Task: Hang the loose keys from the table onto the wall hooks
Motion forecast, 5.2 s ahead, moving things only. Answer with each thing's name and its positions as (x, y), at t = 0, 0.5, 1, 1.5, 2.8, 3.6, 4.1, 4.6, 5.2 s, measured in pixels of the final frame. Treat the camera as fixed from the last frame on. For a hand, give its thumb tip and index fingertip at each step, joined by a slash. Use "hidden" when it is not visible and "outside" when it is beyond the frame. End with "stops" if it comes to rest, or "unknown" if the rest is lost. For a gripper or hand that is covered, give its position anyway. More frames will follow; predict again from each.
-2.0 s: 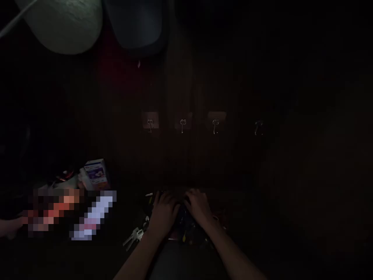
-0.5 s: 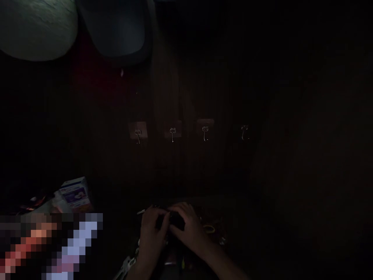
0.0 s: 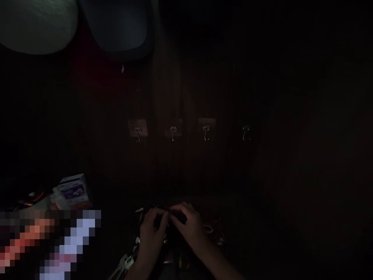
keyring with dark blue fob: (170, 219) (228, 161) (247, 147) (244, 151) stops
blue-headed key bunch: hidden (177, 232) (177, 232) (177, 232) (177, 232) (177, 232) (177, 229) (175, 230) (188, 263)
keys with yellow loop: (206, 233) (206, 233) (206, 233) (206, 233) (203, 233) (205, 228) (218, 220) stops
left hand: (167, 212)/(167, 217) (164, 212)/(167, 210) (166, 213)/(168, 213) (166, 213)/(169, 213) (158, 227)/(172, 216) (168, 212)/(167, 216) (172, 214)/(172, 219) (170, 211)/(175, 215) (165, 239)/(178, 233)
right hand: (172, 216)/(169, 211) (229, 159)/(231, 157) (249, 142)/(252, 142) (244, 156)/(249, 151) (200, 215)/(193, 215) (202, 207)/(195, 206) (184, 217)/(178, 213) (185, 223)/(185, 228) (192, 247)/(196, 254)

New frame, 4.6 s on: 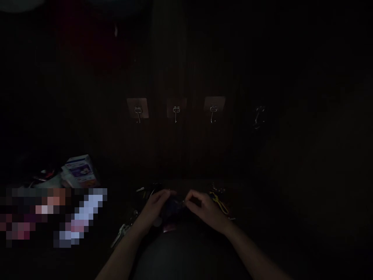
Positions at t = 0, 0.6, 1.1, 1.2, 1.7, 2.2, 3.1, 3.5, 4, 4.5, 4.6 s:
keychain with red rectangular tag: (170, 220) (170, 220) (170, 206) (170, 205) (171, 200) (176, 195) (264, 153) (254, 137) (252, 141) (248, 142) (250, 144)
blue-headed key bunch: (176, 208) (188, 237) (192, 236) stops
left hand: (171, 191)/(176, 195) (166, 216)/(179, 211) (170, 193)/(170, 194) (168, 189)/(168, 191) (166, 191)/(165, 189) (169, 189)/(168, 189) (167, 193)/(167, 189) (168, 194)/(168, 189) (168, 194)/(169, 190) (167, 195)/(168, 189) (165, 194)/(165, 188)
right hand: (186, 203)/(185, 207) (192, 224)/(196, 230) (189, 202)/(191, 211) (189, 202)/(191, 210) (181, 200)/(180, 202) (184, 195)/(184, 198) (259, 142)/(261, 142) (257, 125)/(270, 116) (251, 130)/(265, 120) (242, 149)/(259, 136) (241, 154)/(258, 142)

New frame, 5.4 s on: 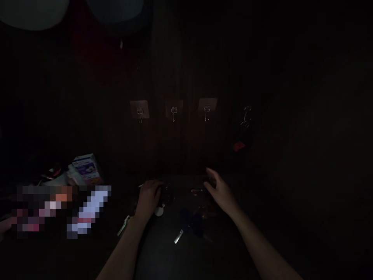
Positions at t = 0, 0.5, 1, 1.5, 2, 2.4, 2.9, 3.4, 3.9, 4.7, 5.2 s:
blue fob with metal clasp: hidden hidden hidden hidden (183, 194) (185, 195) (184, 194) (187, 197) (188, 195) (191, 197) (193, 191)
left hand: (159, 188)/(165, 185) (163, 192)/(170, 188) (161, 185)/(162, 186) (170, 188)/(169, 190) (178, 196)/(179, 199) (180, 198)/(182, 201) (178, 194)/(178, 194) (183, 194)/(186, 194) (185, 192)/(186, 200) (190, 199)/(195, 193) (188, 203)/(190, 189)
right hand: (206, 181)/(205, 169) (187, 201)/(181, 195) (187, 200)/(180, 194) (188, 190)/(182, 188) (189, 185)/(188, 192) (189, 186)/(183, 192) (188, 188)/(187, 187) (190, 188)/(190, 186) (191, 184)/(185, 184) (191, 184)/(190, 185) (199, 177)/(198, 179)

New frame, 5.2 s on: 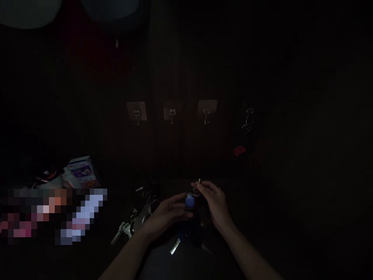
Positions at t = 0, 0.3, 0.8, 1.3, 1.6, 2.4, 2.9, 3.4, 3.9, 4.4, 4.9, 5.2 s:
blue fob with metal clasp: (191, 198) (215, 180) (249, 143) (246, 137) (241, 139) (241, 142) stops
keys with brown tag: hidden hidden hidden hidden hidden hidden hidden hidden hidden (176, 204) (185, 200) (186, 204)
left hand: (185, 211)/(188, 195) (177, 198)/(177, 188) (176, 203)/(181, 196) (175, 202)/(179, 195) (175, 202)/(180, 195) (163, 193)/(165, 185) (151, 187)/(152, 179) (166, 211)/(171, 203) (169, 204)/(172, 203) (172, 196)/(176, 195) (176, 195)/(188, 200) (174, 194)/(185, 201)
right hand: (198, 184)/(197, 185) (218, 169)/(217, 168) (252, 133)/(254, 133) (248, 128)/(248, 129) (244, 131)/(245, 131) (234, 162)/(239, 153) (204, 183)/(203, 173) (189, 201)/(183, 201) (188, 200)/(182, 201) (179, 201)/(177, 202) (187, 188)/(188, 188) (190, 185)/(191, 185)

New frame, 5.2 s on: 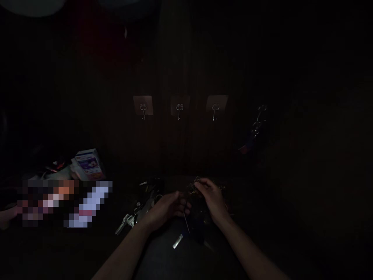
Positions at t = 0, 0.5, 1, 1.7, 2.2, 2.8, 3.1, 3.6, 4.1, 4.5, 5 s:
keys with brown tag: (190, 201) (197, 196) (194, 192) (191, 195) (222, 180) (260, 149) (257, 144) (248, 151) stops
left hand: (179, 190)/(189, 198) (188, 207)/(191, 196) (182, 193)/(186, 188) (185, 196)/(193, 197) (184, 197)/(187, 193) (187, 201)/(190, 201) (188, 203)/(190, 202) (187, 203)/(190, 203) (162, 180)/(161, 177) (159, 180)/(157, 176) (138, 176)/(136, 171)
right hand: (195, 182)/(196, 183) (200, 180)/(201, 181) (200, 184)/(198, 185) (199, 181)/(198, 182) (225, 168)/(224, 167) (275, 124)/(273, 123) (264, 124)/(265, 125) (252, 140)/(252, 144) (239, 165)/(242, 163) (219, 180)/(218, 179) (190, 216)/(190, 218)

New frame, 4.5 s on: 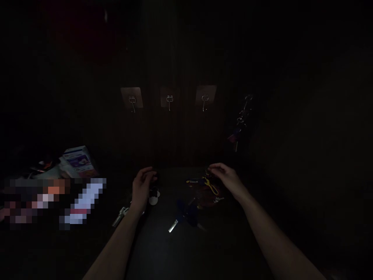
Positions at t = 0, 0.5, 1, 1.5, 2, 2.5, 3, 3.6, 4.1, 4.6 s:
blue-headed key bunch: (186, 214) (186, 215) (187, 212) (180, 206) (177, 208) (175, 209) stops
small key with yellow tag: hidden hidden hidden hidden hidden hidden hidden (136, 177) (139, 166) (155, 177)
left hand: (153, 172)/(151, 169) (132, 170)/(130, 166) (134, 173)/(135, 169) (114, 173)/(119, 169) (132, 177)/(132, 180) (143, 185)/(142, 184) (143, 186)/(143, 189) (142, 178)/(142, 181) (131, 168)/(137, 166) (159, 183)/(158, 187)
right hand: (210, 168)/(209, 168) (184, 203)/(184, 204) (180, 199)/(178, 198) (179, 196)/(173, 190) (176, 200)/(169, 192) (177, 204)/(170, 199) (178, 204)/(170, 201) (179, 203)/(172, 200) (180, 202)/(171, 199) (167, 190)/(161, 176)

